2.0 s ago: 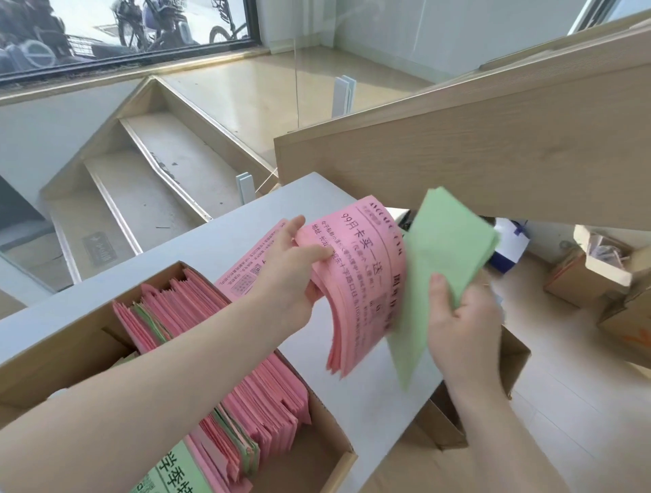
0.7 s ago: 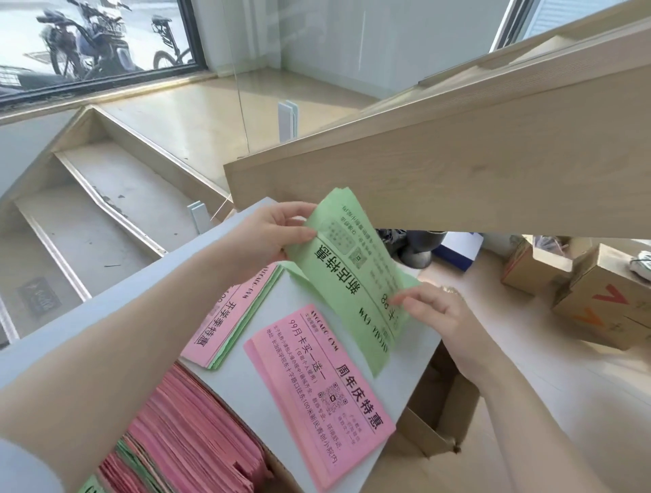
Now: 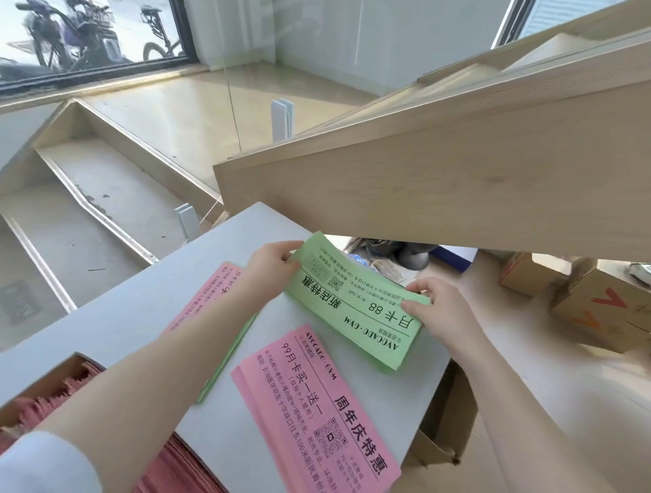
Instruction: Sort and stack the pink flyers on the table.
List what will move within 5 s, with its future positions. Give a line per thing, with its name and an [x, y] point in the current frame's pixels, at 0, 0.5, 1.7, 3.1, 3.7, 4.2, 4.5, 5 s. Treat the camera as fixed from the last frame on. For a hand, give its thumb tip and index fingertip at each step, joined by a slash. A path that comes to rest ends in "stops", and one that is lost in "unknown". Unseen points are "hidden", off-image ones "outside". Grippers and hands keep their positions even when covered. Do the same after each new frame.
green 88 flyer bunch: [353, 300] [347, 296] [373, 321] stops
pink 199 flyer bunch: [209, 298] [209, 298] [210, 332] [294, 326] [311, 372] [294, 374] [296, 398] [296, 398]
green 365 flyer bunch: [226, 358] [226, 358] [243, 336] [351, 321] [392, 404] [445, 333] [436, 287] [414, 265]
left hand: [294, 256]/[311, 242] [314, 309]/[311, 250] [229, 316]/[203, 319] [272, 303]/[287, 292] [289, 353]/[303, 338] [258, 366]/[252, 352] [340, 298]/[370, 307] [334, 279]/[332, 251]
right hand: [400, 303]/[401, 294] [347, 337]/[380, 277] [248, 320]/[234, 313] [338, 291]/[313, 287] [349, 339]/[325, 292] [431, 302]/[418, 273] [420, 270]/[419, 247] [458, 267]/[451, 248]

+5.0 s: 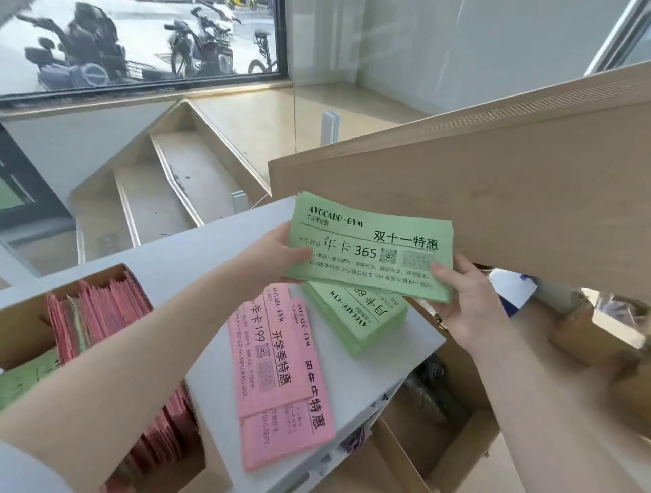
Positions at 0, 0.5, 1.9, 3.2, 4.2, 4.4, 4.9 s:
pink anniversary flyer bunch: [289, 422] [289, 422] [289, 422] [301, 375] [358, 338] [343, 318] [337, 339]
pink 199 flyer bunch: [270, 349] [270, 349] [270, 349] [275, 361] [322, 363] [312, 342] [309, 351]
green 365 flyer bunch: [370, 247] [358, 263] [358, 263] [346, 279] stops
left hand: [311, 251]/[318, 231] [311, 247]/[319, 231] [307, 232]/[317, 217] [265, 325]/[252, 317] [302, 263]/[314, 291] [292, 254]/[299, 273] [293, 276]/[293, 293]
right hand: [425, 266]/[422, 248] [388, 290]/[388, 270] [383, 296]/[384, 288] [325, 406]/[322, 437] [348, 391]/[360, 371] [333, 362]/[356, 337] [320, 365]/[358, 352]

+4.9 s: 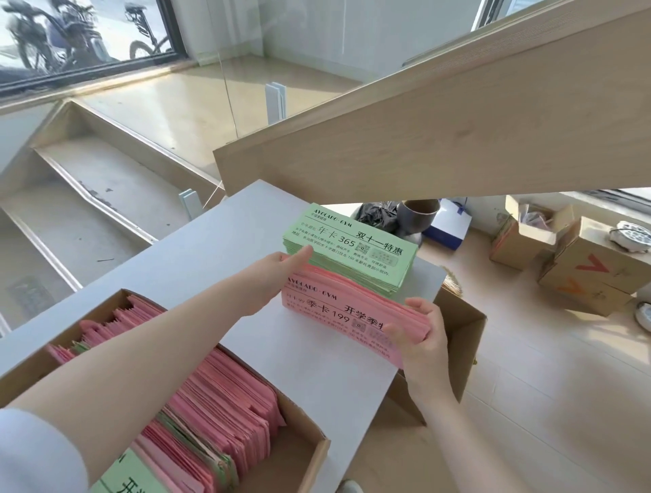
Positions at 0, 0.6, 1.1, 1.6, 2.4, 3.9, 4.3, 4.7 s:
pink anniversary flyer bunch: [356, 303] [346, 292] [323, 315] hidden hidden hidden hidden hidden
pink 199 flyer bunch: [348, 317] [340, 309] [321, 314] stops
cardboard box of flyers: [178, 407] [178, 407] [178, 407] [178, 407] outside outside stops
green 199 flyer bunch: [124, 478] [124, 478] [124, 478] [124, 478] [124, 478] [94, 431] [293, 317] [310, 356]
pink 365 flyer bunch: hidden hidden hidden outside outside [65, 400] [283, 285] [320, 348]
left hand: [314, 252]/[317, 268] [283, 284]/[301, 281] [272, 269]/[275, 264] [100, 355]/[110, 321] outside unknown
right hand: [376, 321]/[399, 301] [363, 327]/[364, 305] [374, 320]/[376, 326] [179, 396]/[173, 389] [154, 440]/[140, 403] outside outside/[329, 380] [350, 402]/[349, 383]

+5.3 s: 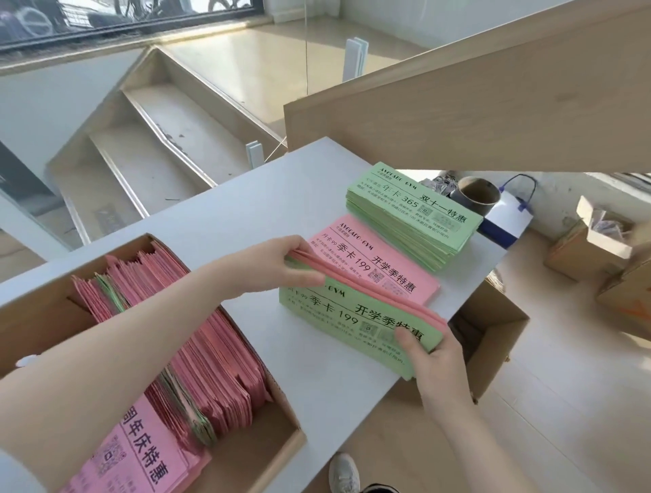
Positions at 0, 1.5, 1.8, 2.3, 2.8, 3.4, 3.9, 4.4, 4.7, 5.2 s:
green 199 flyer bunch: [356, 321] [317, 365] [312, 362] [325, 369] [333, 358] [315, 354] [345, 335] [344, 353] [341, 352] [338, 341]
pink 365 flyer bunch: [368, 289] [315, 360] stops
left hand: [323, 274]/[319, 264] [284, 351]/[314, 303] [290, 322]/[303, 316] [307, 323]/[305, 314] [322, 304]/[333, 305] [299, 291]/[316, 301] [314, 291]/[326, 297] [311, 313]/[332, 292] [322, 310]/[328, 291] [292, 293]/[309, 289]
right hand: [391, 329]/[398, 311] [301, 421]/[359, 381] [322, 404]/[352, 370] [348, 380]/[358, 362] [383, 359]/[367, 350] [378, 384]/[384, 404] [394, 398]/[381, 390] [403, 382]/[414, 391] [344, 423]/[356, 369] [352, 382]/[360, 348]

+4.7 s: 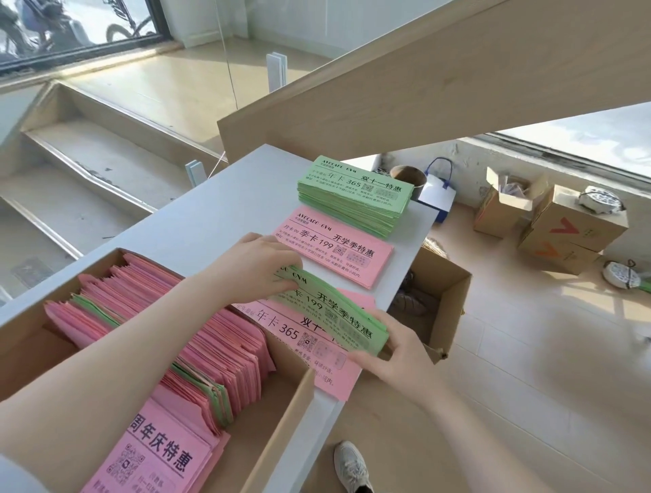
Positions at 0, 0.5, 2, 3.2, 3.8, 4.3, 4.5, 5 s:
green 199 flyer bunch: [325, 310] [321, 302] [362, 184] stops
pink 365 flyer bunch: [305, 343] [305, 343] [305, 343] [313, 345] [334, 291] [328, 283] [334, 270] [334, 249]
left hand: [301, 280]/[302, 266] [271, 273]/[285, 267] [318, 161]/[319, 156] [284, 304]/[271, 294] [282, 274]/[294, 248] [276, 274]/[294, 255] [284, 251]/[295, 242] [298, 209]/[291, 194]
right hand: [343, 356]/[342, 310] [340, 332]/[341, 298] [400, 190]/[400, 189] [352, 340]/[354, 319] [369, 318]/[382, 293] [362, 305]/[364, 284] [370, 289]/[368, 267] [368, 251]/[367, 264]

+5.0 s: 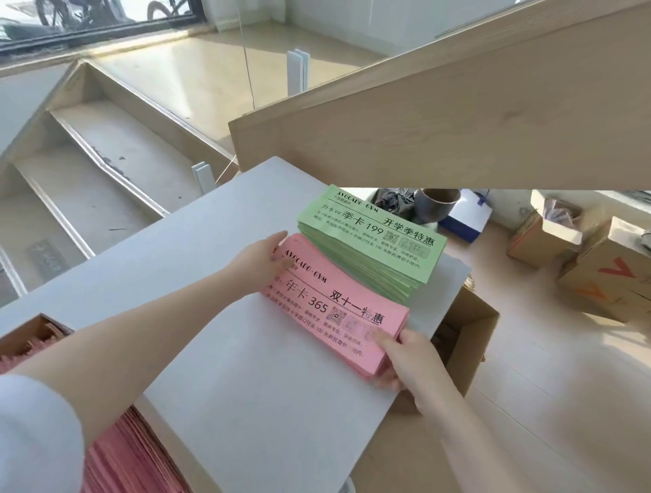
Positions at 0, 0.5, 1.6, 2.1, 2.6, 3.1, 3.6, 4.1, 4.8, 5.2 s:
pink 365 flyer bunch: [334, 305] [333, 305] [353, 299] [353, 299] [353, 299] [353, 299] [353, 299] [353, 299] [353, 299] hidden
mixed pink and green flyer bunch: hidden hidden outside outside outside [278, 343] [335, 355] [302, 373] [298, 363] [323, 300]
left hand: [293, 257]/[288, 234] [286, 308]/[283, 253] outside/[9, 452] outside outside/[56, 358] [309, 338]/[324, 327] [286, 368]/[304, 322] [230, 359]/[242, 341] [229, 338]/[241, 320] [271, 252]/[273, 254]
right hand: [372, 327]/[370, 343] [338, 367]/[386, 307] outside outside outside [243, 420]/[278, 345] [416, 358]/[384, 306] [354, 406]/[359, 376] [346, 402]/[344, 372] [373, 329]/[372, 315]

